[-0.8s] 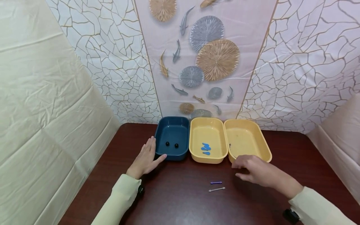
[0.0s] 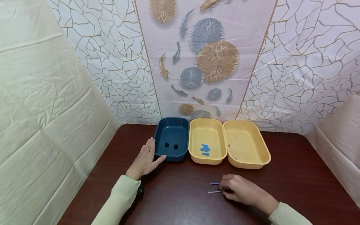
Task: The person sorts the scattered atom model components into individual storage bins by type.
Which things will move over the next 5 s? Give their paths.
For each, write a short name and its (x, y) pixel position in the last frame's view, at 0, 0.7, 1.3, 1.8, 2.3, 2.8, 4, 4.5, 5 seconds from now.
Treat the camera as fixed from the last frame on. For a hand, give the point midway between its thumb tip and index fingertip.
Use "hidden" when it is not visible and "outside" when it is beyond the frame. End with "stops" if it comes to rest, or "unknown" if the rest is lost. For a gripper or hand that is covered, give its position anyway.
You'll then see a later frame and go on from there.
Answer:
white connector stick: (216, 191) (221, 186) (233, 164) (245, 149) (243, 144) (240, 147) hidden hidden (235, 153)
right hand: (225, 191) (232, 186) (243, 165) (249, 150) (248, 145) (245, 146) (236, 151) (226, 169) (223, 180)

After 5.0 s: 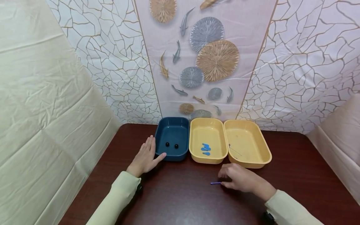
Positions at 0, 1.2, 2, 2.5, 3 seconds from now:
purple connector stick: (216, 183) (229, 161) (242, 145) stops
right hand: (224, 180) (235, 163) (248, 148) stops

